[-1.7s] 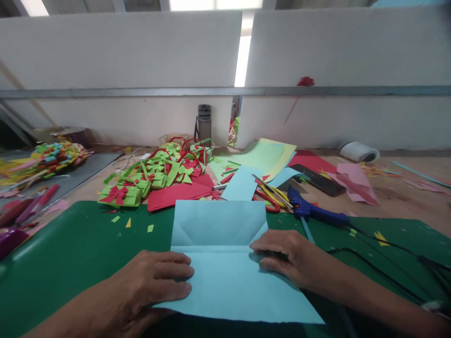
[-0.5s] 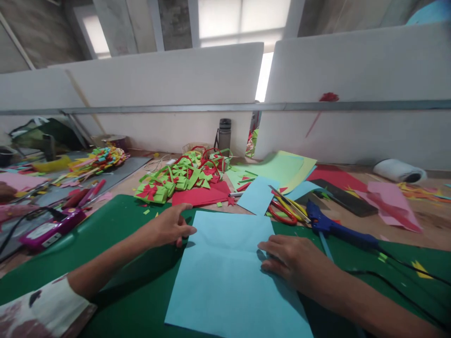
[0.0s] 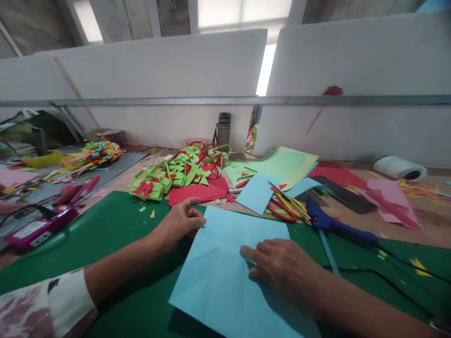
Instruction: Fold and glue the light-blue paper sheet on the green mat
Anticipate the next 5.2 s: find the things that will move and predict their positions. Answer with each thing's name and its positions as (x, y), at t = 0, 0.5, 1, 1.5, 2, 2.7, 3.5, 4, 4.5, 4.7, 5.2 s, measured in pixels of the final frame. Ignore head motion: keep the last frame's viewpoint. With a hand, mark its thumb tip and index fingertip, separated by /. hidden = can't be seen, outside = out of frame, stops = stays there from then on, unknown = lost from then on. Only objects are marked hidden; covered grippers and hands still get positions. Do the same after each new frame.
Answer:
light-blue paper sheet: (236, 268) (236, 268) (229, 268) (234, 271) (239, 273) (247, 266) (251, 264) (248, 268) (247, 268) (249, 270) (252, 264)
left hand: (208, 223)/(202, 202) (205, 223)/(196, 205) (208, 238)/(207, 222) (216, 222)/(212, 215) (212, 237)/(219, 245) (195, 258)/(222, 238) (225, 226)/(225, 234) (226, 222)/(219, 229) (227, 224)/(221, 229) stops
right hand: (250, 269)/(246, 260) (243, 286)/(233, 260) (234, 321)/(216, 263) (233, 328)/(213, 269) (236, 327)/(217, 262) (232, 318)/(230, 284) (235, 319)/(224, 259) (237, 321)/(222, 260) (237, 317)/(222, 261) (239, 315)/(225, 263) (329, 225)/(320, 213)

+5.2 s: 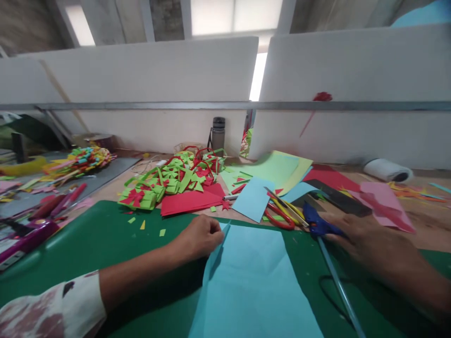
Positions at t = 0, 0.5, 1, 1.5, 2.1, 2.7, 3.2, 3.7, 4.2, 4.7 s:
light-blue paper sheet: (250, 280) (254, 275) (255, 291) (254, 279) (253, 267) stops
blue hot glue gun: (319, 225) (326, 230) (342, 211) (286, 216) (279, 228) (281, 233) (281, 235) (278, 234) (279, 234) (275, 230)
left hand: (221, 236)/(217, 242) (233, 236)/(221, 245) (223, 236)/(219, 242) (220, 234)/(218, 241) stops
right hand: (327, 231)/(318, 218) (344, 243)/(324, 223) (337, 222)/(336, 221) (284, 233)/(296, 254) (278, 244)/(275, 248) (280, 249)/(280, 256) (281, 252)/(281, 256) (277, 247)/(287, 262) stops

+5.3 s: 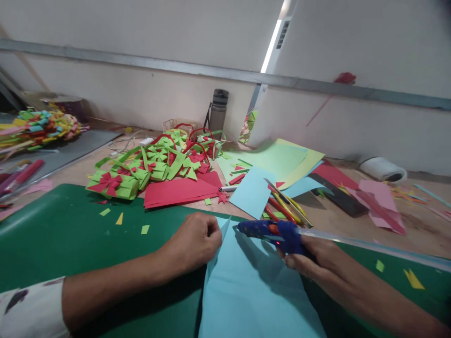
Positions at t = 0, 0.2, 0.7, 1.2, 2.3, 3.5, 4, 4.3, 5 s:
light-blue paper sheet: (254, 280) (254, 280) (255, 281) (254, 282) (255, 283) (259, 291) (255, 287) (256, 286) (266, 291)
blue hot glue gun: (282, 235) (286, 243) (285, 238) (281, 236) (284, 240) (304, 225) stops
left hand: (215, 235)/(213, 245) (215, 235)/(214, 246) (215, 235)/(214, 246) (215, 235)/(214, 245) (216, 235)/(213, 245) (219, 243)/(220, 249) (215, 260)/(228, 240) (214, 260)/(232, 239) (234, 260)/(241, 235)
right hand: (285, 256)/(289, 270) (283, 256)/(284, 264) (283, 256)/(285, 264) (283, 255)/(284, 264) (281, 257)/(283, 264) (304, 228)/(296, 242) (304, 230)/(292, 242) (299, 231)/(289, 246) (297, 232)/(286, 244)

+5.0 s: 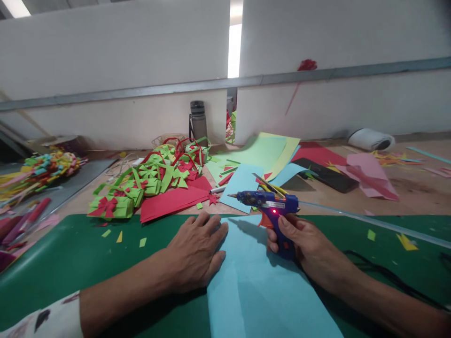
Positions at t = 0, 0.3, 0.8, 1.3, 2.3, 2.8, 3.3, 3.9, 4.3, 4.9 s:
light-blue paper sheet: (257, 277) (256, 277) (251, 283) (249, 278) (247, 271) (247, 272) (247, 273) (248, 278) (250, 281) (251, 288)
blue hot glue gun: (277, 209) (278, 209) (285, 207) (281, 223) (274, 225) (274, 225) (273, 226) (283, 228) (309, 197) (290, 210)
right hand: (273, 215)/(269, 230) (273, 217)/(269, 230) (281, 213)/(280, 227) (284, 237)/(289, 250) (274, 238)/(277, 242) (276, 241)/(277, 242) (278, 242)/(275, 239) (290, 237)/(290, 241) (318, 209)/(305, 185) (320, 212)/(292, 202)

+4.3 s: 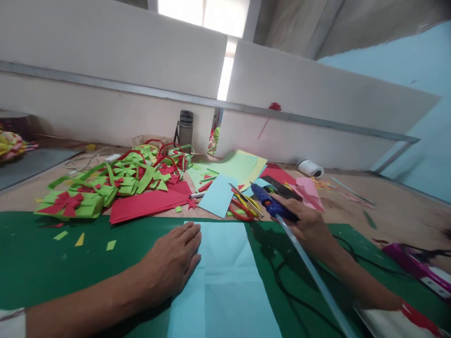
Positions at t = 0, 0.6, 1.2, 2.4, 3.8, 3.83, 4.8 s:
light-blue paper sheet: (221, 277) (222, 282) (210, 284) (210, 296) (207, 285) (207, 285) (194, 269)
blue hot glue gun: (271, 204) (257, 214) stops
left hand: (197, 254)/(203, 235) (198, 254)/(204, 235) (187, 251)/(196, 234) (205, 308)/(217, 281) (209, 312)/(221, 267) (209, 312)/(221, 266) (197, 264)/(199, 260)
right hand: (276, 213)/(269, 194) (277, 216)/(259, 208) (250, 274)/(257, 287) (256, 267)/(245, 250) (246, 227)/(235, 220) (246, 228)/(235, 220) (206, 288)/(200, 239)

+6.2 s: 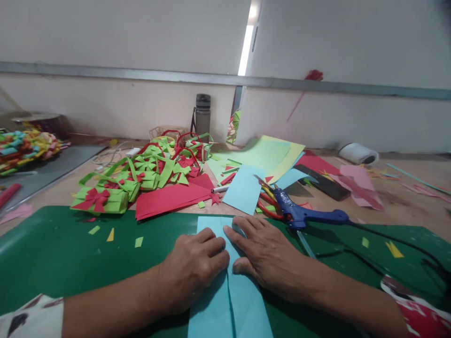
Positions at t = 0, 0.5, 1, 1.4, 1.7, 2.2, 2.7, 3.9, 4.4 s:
right hand: (229, 266)/(224, 233) (227, 257)/(222, 227) (227, 247)/(222, 224) (227, 244)/(222, 225) (231, 236)/(223, 225) (236, 242)/(224, 227) (236, 239)/(223, 225) (233, 236)/(223, 224) (236, 242)/(224, 227)

